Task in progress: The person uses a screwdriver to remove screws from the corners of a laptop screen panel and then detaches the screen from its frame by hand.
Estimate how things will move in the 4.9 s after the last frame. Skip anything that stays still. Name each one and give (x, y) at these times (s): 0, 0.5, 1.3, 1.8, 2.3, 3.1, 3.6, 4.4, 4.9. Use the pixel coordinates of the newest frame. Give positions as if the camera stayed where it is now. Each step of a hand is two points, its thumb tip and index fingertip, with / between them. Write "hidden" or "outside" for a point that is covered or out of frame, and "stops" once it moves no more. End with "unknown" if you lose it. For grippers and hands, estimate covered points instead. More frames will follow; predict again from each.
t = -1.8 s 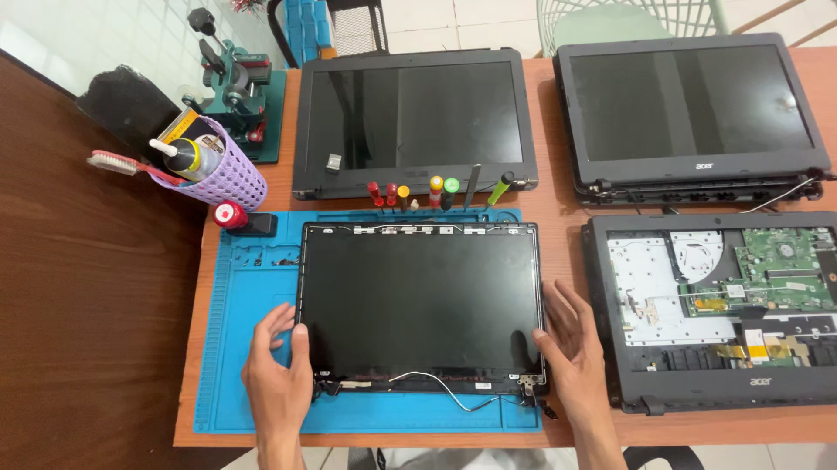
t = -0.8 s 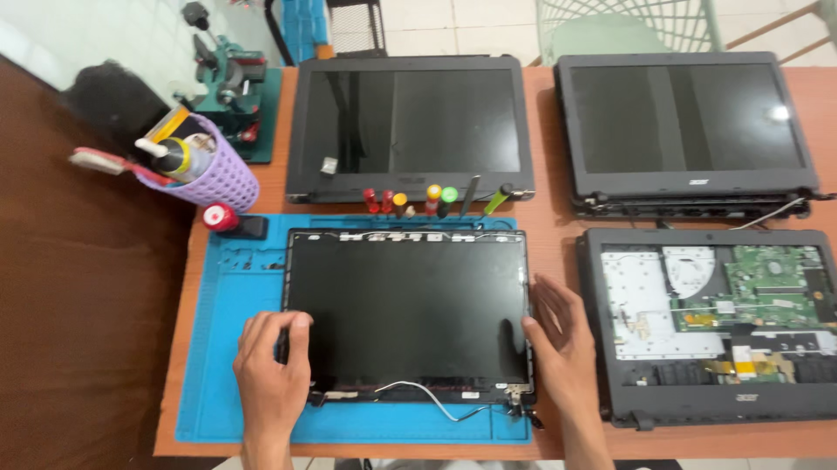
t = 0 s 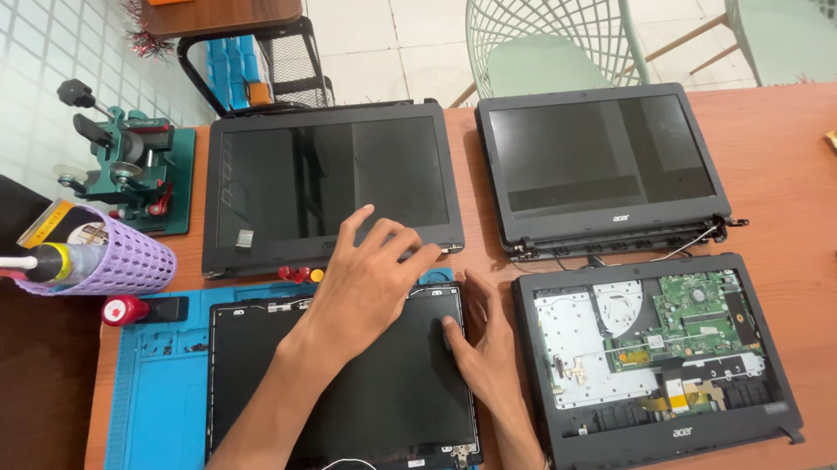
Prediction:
lime green screwdriver: hidden hidden (421, 279) (421, 357) (429, 331) (456, 267) (457, 267) hidden hidden
left hand: (414, 270)/(434, 246) (421, 258)/(423, 246) (425, 290)/(418, 270) (423, 381)/(419, 363) (436, 353)/(434, 334) (464, 277)/(467, 255) (461, 276)/(469, 253) (455, 270)/(459, 265) (461, 281)/(473, 263)
right hand: (446, 320)/(468, 272) (448, 317)/(465, 271) (458, 321)/(468, 278) (473, 368)/(477, 321) (473, 367)/(479, 318) (466, 319)/(487, 270) (466, 317)/(485, 269) (465, 321)/(482, 271) (465, 324)/(485, 272)

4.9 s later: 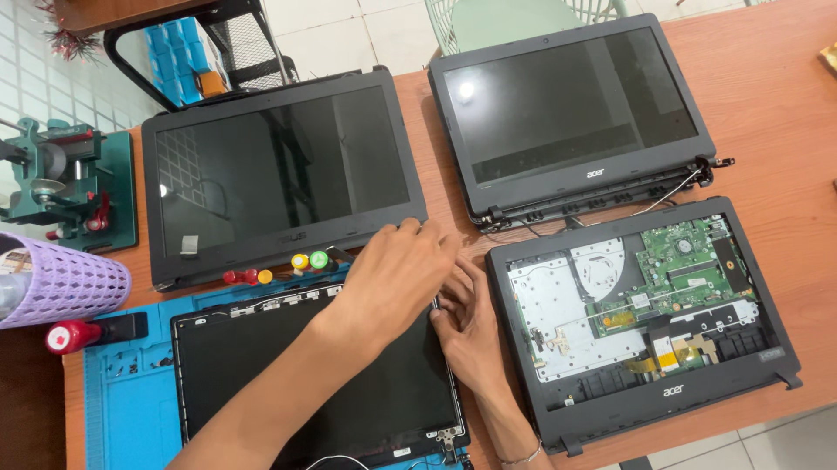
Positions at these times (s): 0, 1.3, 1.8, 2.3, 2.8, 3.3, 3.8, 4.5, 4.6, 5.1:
left hand: (421, 271)/(431, 251) (422, 275)/(431, 258) (420, 281)/(431, 260) (424, 276)/(435, 250) (416, 270)/(428, 249) (428, 267)/(430, 253) (415, 277)/(429, 248) (412, 270)/(417, 258) (413, 278)/(421, 258) (399, 271)/(404, 262)

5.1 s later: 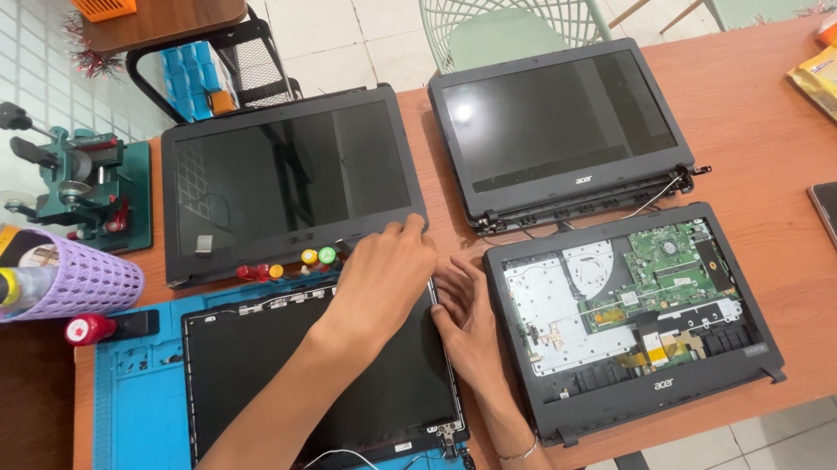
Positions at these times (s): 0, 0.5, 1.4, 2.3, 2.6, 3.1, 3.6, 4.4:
lime green screwdriver: hidden (244, 355) (118, 400) (106, 412) (112, 420) (124, 443) (139, 457) outside
left hand: (404, 265)/(409, 257) (236, 371)/(219, 367) (109, 413)/(113, 398) (96, 424)/(100, 410) (99, 435)/(103, 422) (106, 457)/(109, 456) outside outside
right hand: (435, 307)/(453, 259) (350, 359)/(350, 306) (187, 386)/(168, 347) (190, 383)/(170, 340) (207, 384)/(183, 339) (238, 404)/(217, 357) (263, 435)/(242, 388) outside/(238, 436)

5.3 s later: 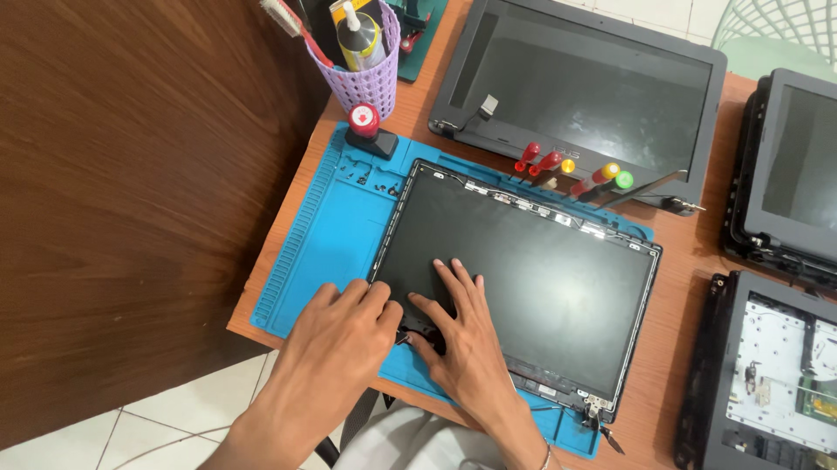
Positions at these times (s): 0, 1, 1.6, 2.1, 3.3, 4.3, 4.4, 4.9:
lime green screwdriver: hidden hidden hidden hidden hidden (393, 324) (419, 327) (548, 374)
left hand: (362, 338)/(375, 328) (368, 337)/(374, 328) (375, 333)/(385, 307) (368, 342)/(382, 318) (376, 335)/(387, 307) (402, 323)/(389, 309) (425, 329)/(415, 316) (552, 381)/(534, 374)
right hand: (412, 340)/(411, 297) (412, 338)/(410, 297) (411, 340)/(410, 299) (413, 339)/(410, 299) (412, 339)/(411, 298) (522, 356)/(530, 362) (548, 363)/(549, 363) (615, 394)/(608, 366)

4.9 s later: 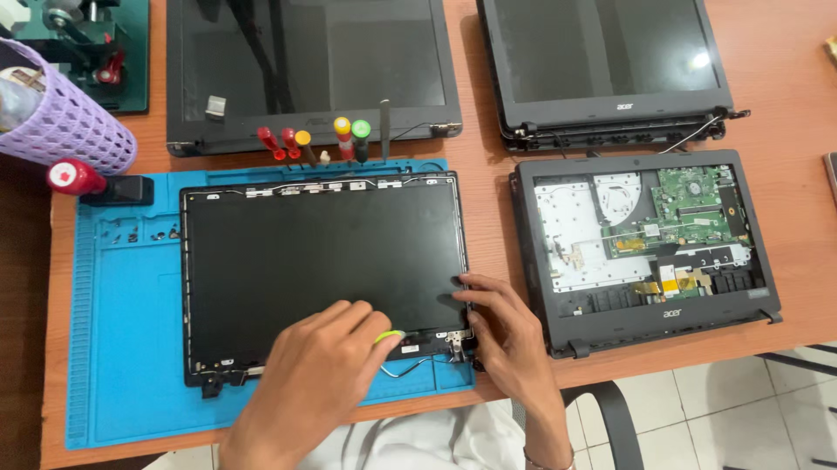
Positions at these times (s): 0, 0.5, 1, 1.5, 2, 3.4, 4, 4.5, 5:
lime green screwdriver: (390, 336) (433, 328) hidden hidden hidden hidden hidden hidden hidden
left hand: (394, 341)/(378, 342) (438, 336)/(418, 337) (430, 355)/(448, 338) (458, 348)/(461, 335) (458, 354)/(469, 332) (453, 344)/(459, 325) (452, 348)/(457, 335) (461, 340)/(456, 332) (450, 353)/(458, 333)
right hand: (474, 316)/(457, 294) (473, 311)/(461, 286) (477, 310)/(467, 282) (478, 308)/(470, 280) stops

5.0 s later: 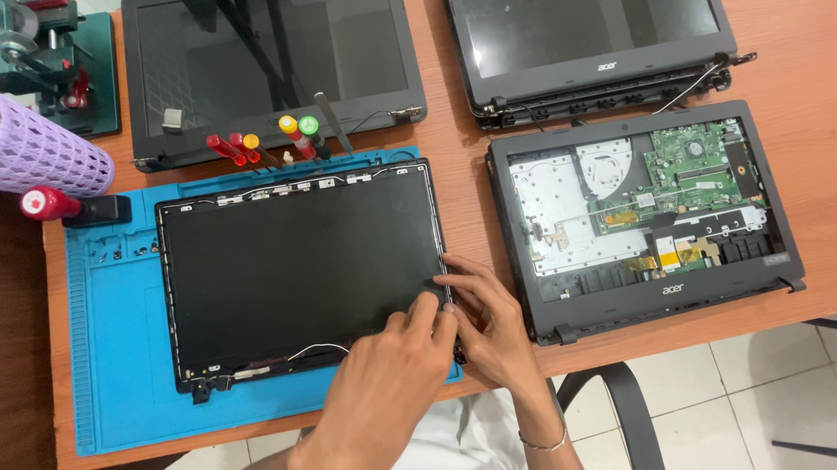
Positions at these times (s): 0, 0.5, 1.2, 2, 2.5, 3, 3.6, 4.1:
lime green screwdriver: hidden hidden (393, 332) (100, 321) (112, 298) (100, 305) (120, 296) (98, 314)
left hand: (414, 353)/(419, 333) (404, 349)/(409, 340) (375, 353)/(373, 345) (96, 339)/(83, 315) (108, 313)/(101, 291) (97, 322)/(87, 300) (117, 313)/(109, 292) (100, 320)/(93, 305)
right hand: (451, 308)/(437, 279) (454, 303)/(436, 281) (454, 299)/(434, 275) (210, 312)/(188, 261) (163, 293)/(133, 250) (161, 288)/(145, 248) (166, 289)/(143, 248) (176, 291)/(153, 233)

